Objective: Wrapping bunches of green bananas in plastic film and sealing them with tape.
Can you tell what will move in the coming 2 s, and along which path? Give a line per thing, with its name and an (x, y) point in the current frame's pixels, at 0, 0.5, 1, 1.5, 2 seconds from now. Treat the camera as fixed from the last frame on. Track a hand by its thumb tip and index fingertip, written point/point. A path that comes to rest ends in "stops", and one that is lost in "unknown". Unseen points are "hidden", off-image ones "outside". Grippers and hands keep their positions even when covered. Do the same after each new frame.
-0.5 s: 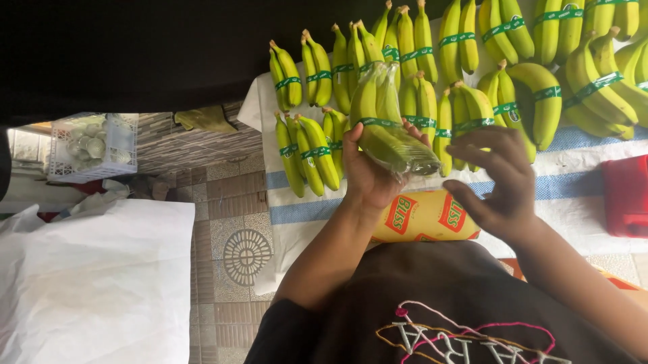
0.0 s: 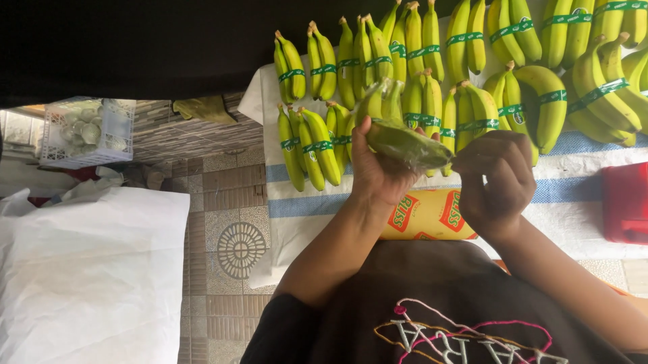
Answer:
green banana bunch in plastic film: (397, 131) (404, 126) (404, 126) (391, 123) (471, 163)
left hand: (371, 117)/(402, 126) (371, 109)/(411, 115) (368, 111)/(408, 113) (378, 120)/(402, 123) (464, 181)/(477, 159)
right hand: (467, 147)/(458, 165) (429, 136)/(448, 140) (498, 120)/(492, 126) (472, 165)/(471, 115) (523, 228)/(520, 167)

